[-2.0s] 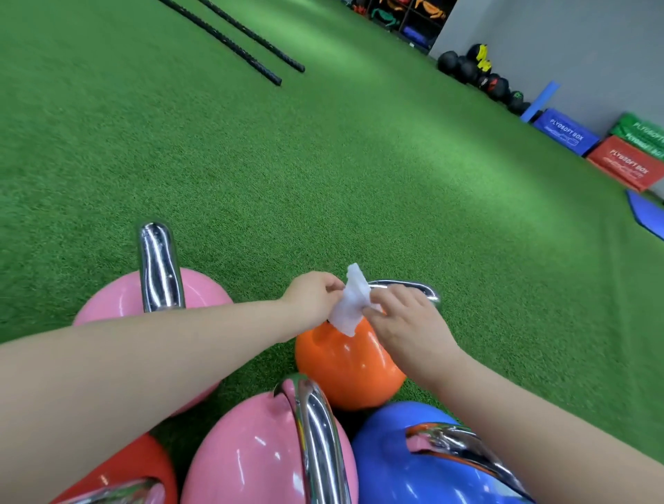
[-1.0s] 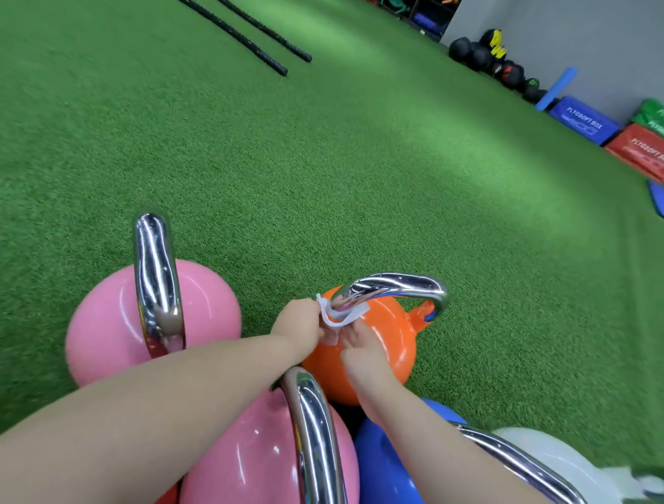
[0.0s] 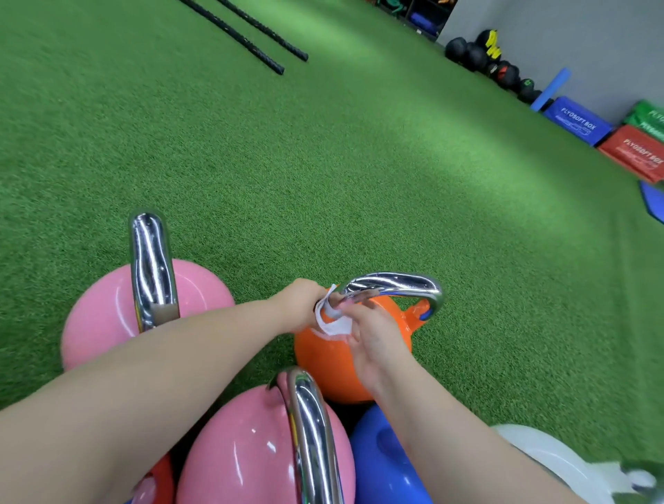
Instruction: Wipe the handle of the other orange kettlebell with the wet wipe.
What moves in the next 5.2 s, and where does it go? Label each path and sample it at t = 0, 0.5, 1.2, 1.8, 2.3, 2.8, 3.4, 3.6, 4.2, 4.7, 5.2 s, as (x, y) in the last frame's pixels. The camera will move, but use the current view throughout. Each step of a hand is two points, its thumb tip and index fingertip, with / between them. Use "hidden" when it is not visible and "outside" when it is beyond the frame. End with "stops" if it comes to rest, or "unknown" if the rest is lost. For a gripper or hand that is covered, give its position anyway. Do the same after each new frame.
white wet wipe: (332, 318) (325, 305) (312, 280) (324, 290) (371, 268) (344, 283) (337, 291) (338, 284) (335, 286) (415, 313) (419, 329)
left hand: (335, 319)/(327, 319) (320, 302)/(328, 303) (296, 272)/(313, 269) (333, 301)/(334, 291) (363, 279)/(370, 270) (354, 283)/(356, 259) (339, 289)/(335, 271) (344, 290)/(336, 272) (331, 294)/(327, 285) (391, 286)/(411, 276) (389, 323)/(415, 286)
right hand: (332, 310)/(334, 295) (355, 268)/(366, 285) (400, 346)/(403, 327) (418, 329)/(385, 305) (377, 305)/(360, 289) (348, 265)/(340, 244) (338, 264)/(327, 264) (352, 261)/(341, 266) (342, 262)/(337, 262) (444, 296)/(431, 304) (434, 308)/(424, 321)

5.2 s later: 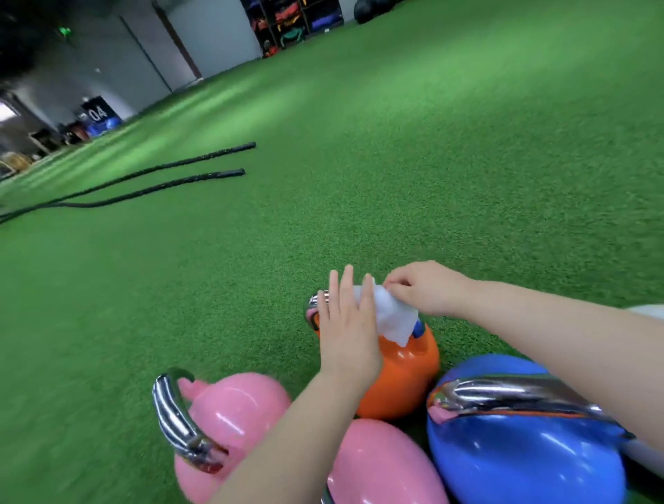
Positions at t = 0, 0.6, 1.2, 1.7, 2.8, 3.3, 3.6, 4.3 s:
white wet wipe: (392, 314) (348, 300) (408, 316) (417, 337) (436, 356) (421, 349) stops
left hand: (359, 329)/(365, 281) (337, 303)/(349, 298) (408, 315)/(418, 318) (406, 342)/(407, 343) (434, 381)/(449, 362) (397, 349)/(413, 333) (411, 357)/(413, 336) (409, 364)/(419, 342)
right hand: (393, 286)/(394, 303) (351, 294)/(338, 281) (406, 323)/(410, 317) (412, 345)/(430, 332) (437, 337)/(415, 343) (427, 330)/(421, 341) (443, 309)/(430, 310) (447, 332)/(417, 322)

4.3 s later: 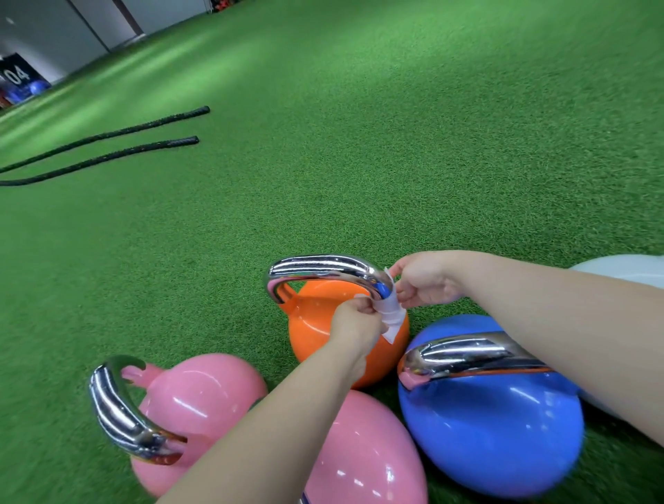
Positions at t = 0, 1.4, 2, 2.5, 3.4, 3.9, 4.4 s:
white wet wipe: (390, 311) (379, 293) (341, 281) (301, 273) (292, 277) (287, 327) (308, 392)
left hand: (379, 331)/(388, 308) (372, 301)/(370, 282) (307, 320)/(302, 283) (269, 355)/(272, 354) (230, 350)/(231, 340) (232, 366)/(233, 356) (166, 448)/(193, 415)
right hand: (416, 295)/(385, 287) (374, 302)/(364, 246) (319, 274)/(338, 249) (298, 274)/(285, 246) (295, 331)/(307, 314) (263, 322)/(283, 320) (288, 324)/(261, 365)

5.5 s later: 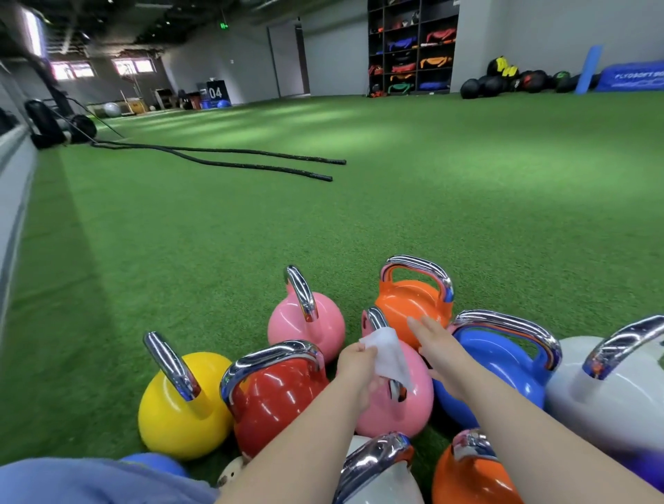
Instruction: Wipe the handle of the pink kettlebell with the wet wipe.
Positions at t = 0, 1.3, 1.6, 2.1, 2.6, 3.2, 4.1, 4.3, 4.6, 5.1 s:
white wet wipe: (387, 354) (383, 325) (385, 337) (396, 380) (388, 344) (384, 326) (381, 320) (384, 334) (391, 364) (390, 365)
left hand: (374, 350)/(379, 347) (380, 326)/(373, 335) (380, 330)/(378, 343) (393, 367)/(394, 377) (392, 343)/(387, 354) (383, 328)/(383, 341) (382, 326)/(363, 310) (385, 338)/(378, 339) (392, 360)/(393, 375) (391, 360)/(394, 366)
right hand: (407, 316)/(415, 311) (385, 331)/(400, 345) (385, 345)/(397, 355) (396, 366)/(406, 363) (393, 349)/(392, 358) (389, 342)/(384, 337) (384, 346)/(379, 324) (388, 344)/(387, 326) (390, 383)/(391, 356) (389, 360)/(400, 349)

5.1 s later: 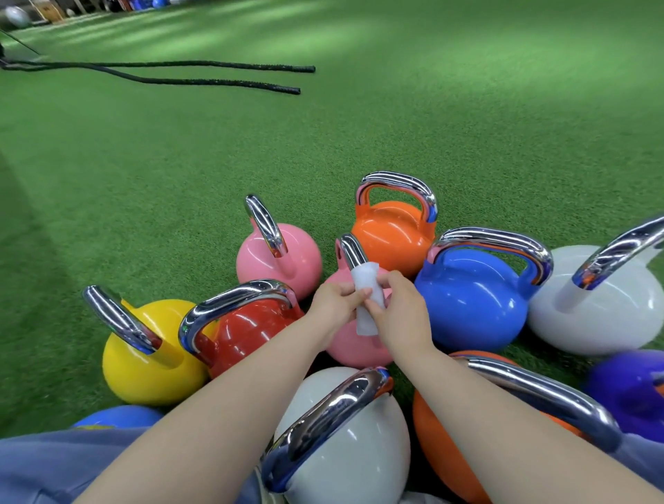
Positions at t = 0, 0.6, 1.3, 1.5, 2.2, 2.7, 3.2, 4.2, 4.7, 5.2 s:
white wet wipe: (367, 296) (375, 327) (383, 337) (386, 336) (382, 338) (387, 336) (377, 329) (377, 324) (372, 293) (380, 310)
left hand: (368, 291)/(372, 297) (363, 333)/(369, 328) (364, 368)/(380, 358) (365, 363)/(385, 348) (367, 355)/(384, 344) (362, 352)/(381, 342) (363, 336)/(371, 316) (373, 333)/(381, 323) (359, 285)/(371, 287) (375, 306)/(384, 309)
right hand: (366, 291)/(377, 279) (364, 330)/(388, 323) (390, 334)/(405, 322) (409, 335)/(420, 325) (378, 331)/(402, 332) (371, 333)/(387, 334) (380, 318)/(386, 300) (373, 334)/(372, 315) (371, 299)/(385, 301) (366, 329)/(381, 317)

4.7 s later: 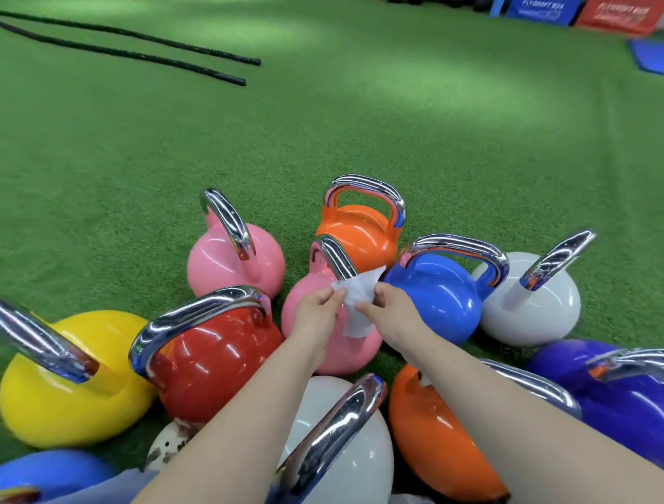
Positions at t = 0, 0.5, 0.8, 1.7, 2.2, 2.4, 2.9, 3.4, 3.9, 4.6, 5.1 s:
white wet wipe: (358, 298) (362, 315) (360, 310) (344, 269) (351, 274) (341, 257) (322, 246) (319, 260) stops
left hand: (342, 290)/(355, 292) (358, 311)/(366, 314) (372, 314)/(365, 303) (316, 272)/(309, 270) (335, 269)/(345, 254) (326, 255)/(334, 243) (323, 259)/(322, 248) (321, 268)/(317, 267) (317, 270)/(317, 259) (315, 275)/(312, 264) (316, 271)/(308, 259)
right hand: (357, 304)/(376, 306) (350, 336)/(362, 322) (389, 336)/(366, 321) (374, 279)/(348, 263) (370, 255)/(338, 252) (356, 244)/(332, 240) (322, 226)/(315, 244) (321, 230)/(323, 249) (323, 228)/(316, 261) (327, 220)/(317, 257) (329, 226)/(317, 262)

